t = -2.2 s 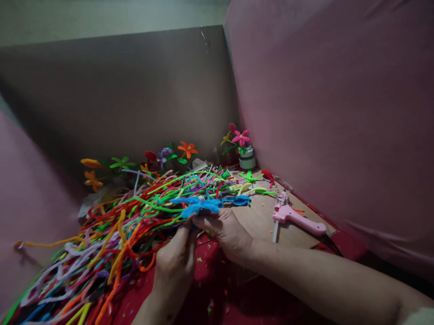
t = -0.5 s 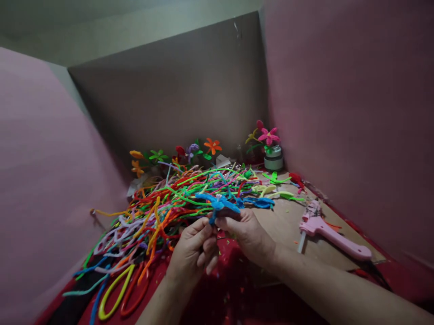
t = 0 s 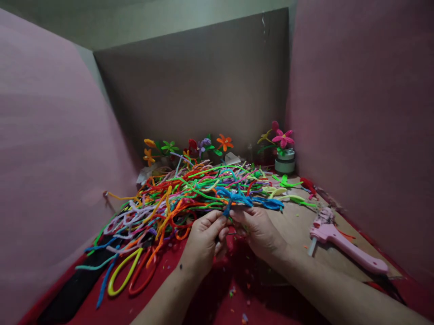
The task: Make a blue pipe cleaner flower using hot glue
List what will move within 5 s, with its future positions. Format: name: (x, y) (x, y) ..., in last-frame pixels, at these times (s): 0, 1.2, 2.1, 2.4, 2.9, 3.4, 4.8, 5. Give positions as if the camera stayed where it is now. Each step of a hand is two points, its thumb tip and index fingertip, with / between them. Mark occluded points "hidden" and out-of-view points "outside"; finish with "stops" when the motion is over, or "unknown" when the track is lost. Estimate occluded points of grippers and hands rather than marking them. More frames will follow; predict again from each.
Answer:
blue pipe cleaner flower: (230, 202) (238, 205) (237, 200) (236, 200) (234, 199) (235, 200) (238, 200) (241, 198)
left hand: (228, 215)/(230, 224) (230, 222)/(231, 235) (233, 224)/(233, 224) (228, 219)/(231, 229) (226, 219)/(229, 228) (228, 224)/(231, 233) (229, 222)/(233, 234) (236, 225)/(237, 223)
right hand: (232, 212)/(235, 217) (229, 220)/(233, 218) (233, 212)/(233, 208) (230, 216)/(229, 211) (232, 216)/(230, 215) (228, 219)/(233, 224) (230, 220)/(230, 223) (234, 212)/(229, 210)

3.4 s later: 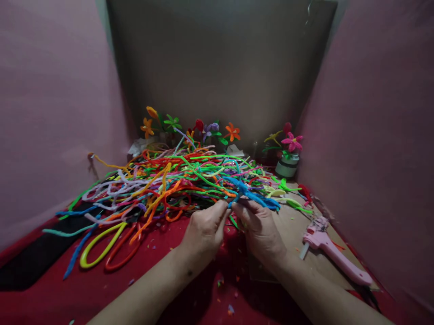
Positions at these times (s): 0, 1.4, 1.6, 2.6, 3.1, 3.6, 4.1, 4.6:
left hand: (230, 214)/(231, 223) (236, 211)/(238, 224) (240, 216)/(241, 214) (234, 206)/(239, 218) (232, 207)/(230, 223) (232, 207)/(233, 216) (231, 209)/(234, 217) (231, 213)/(234, 220)
right hand: (233, 208)/(237, 214) (239, 209)/(238, 212) (242, 202)/(236, 198) (238, 206)/(236, 208) (233, 211)/(227, 201) (237, 206)/(236, 202) stops

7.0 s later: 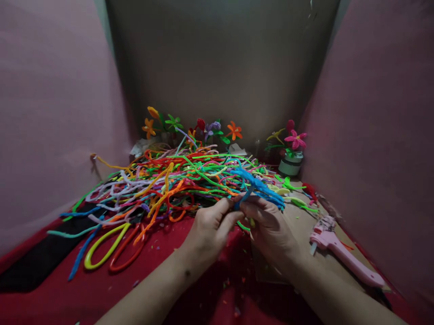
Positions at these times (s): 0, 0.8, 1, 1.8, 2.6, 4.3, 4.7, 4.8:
left hand: (239, 213)/(240, 222) (243, 215)/(248, 229) (235, 212)/(241, 208) (239, 212)/(243, 214) (232, 209)/(239, 213) (236, 211)/(240, 212) (238, 209)/(239, 224) (241, 210)/(240, 225)
right hand: (240, 207)/(240, 201) (241, 211)/(240, 212) (241, 205)/(240, 199) (241, 204)/(237, 197) (237, 208)/(236, 206) (240, 205)/(237, 203) (239, 208)/(233, 195) (241, 208)/(235, 197)

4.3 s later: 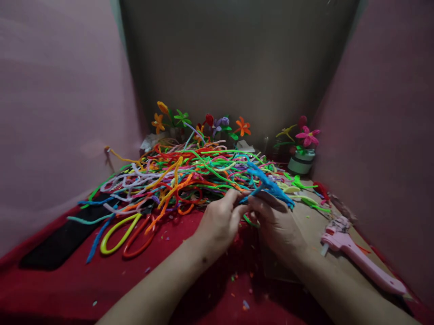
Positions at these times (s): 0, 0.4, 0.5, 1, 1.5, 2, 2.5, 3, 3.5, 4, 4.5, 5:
left hand: (246, 206)/(250, 206) (249, 204)/(249, 218) (251, 204)/(251, 219) (248, 209)/(255, 208) (250, 207)/(251, 218) (243, 209)/(252, 206) (249, 204)/(250, 214) (245, 205)/(244, 218) (250, 209)/(253, 208) (247, 200)/(249, 207) stops
right hand: (250, 200)/(247, 197) (249, 202)/(243, 189) (252, 202)/(245, 191) (252, 199)/(245, 190) (252, 204)/(244, 195) (249, 200)/(243, 197) (253, 203)/(248, 195) (250, 201)/(245, 193) (252, 197)/(249, 195) (252, 199)/(251, 210) (251, 200)/(252, 196) (251, 200)/(247, 197)

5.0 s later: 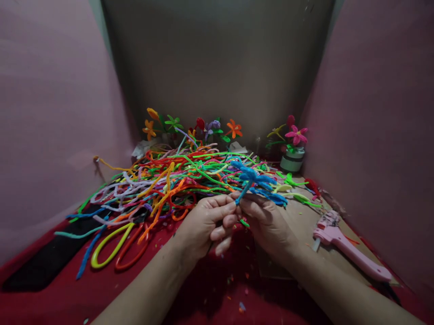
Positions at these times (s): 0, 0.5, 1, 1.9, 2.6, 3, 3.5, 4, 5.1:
blue pipe cleaner flower: (251, 179) (251, 181) (257, 184) (255, 182) (258, 185) (253, 177) (257, 182) (257, 180) (263, 185)
left hand: (238, 204)/(239, 209) (238, 206)/(238, 219) (239, 211)/(244, 213) (234, 207)/(239, 214) (230, 211)/(238, 211) (240, 211)/(243, 221) (236, 207)/(238, 218) (240, 207)/(242, 210) (234, 206)/(241, 207)

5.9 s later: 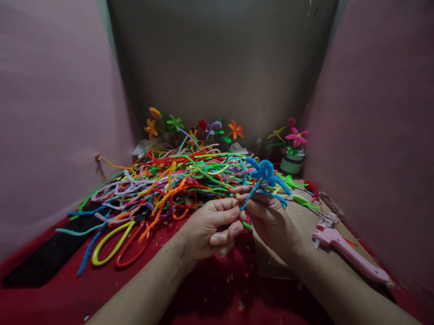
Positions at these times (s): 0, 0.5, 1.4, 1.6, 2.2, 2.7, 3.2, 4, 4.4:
blue pipe cleaner flower: (262, 176) (255, 177) (262, 176) (259, 178) (263, 182) (264, 178) (268, 176) (271, 180) (270, 173)
left hand: (242, 208)/(245, 217) (237, 204)/(238, 217) (239, 204)/(235, 215) (241, 206)/(240, 216) (237, 205)/(240, 212) (244, 211)/(246, 221) (244, 209)/(242, 218) (237, 208)/(238, 215) (243, 215)/(246, 227)
right hand: (245, 203)/(244, 196) (241, 204)/(237, 194) (246, 199)/(237, 191) (244, 202)/(239, 194) (243, 201)/(234, 192) (244, 201)/(238, 196) (246, 200)/(240, 190) (243, 199)/(238, 196) (248, 204)/(240, 197)

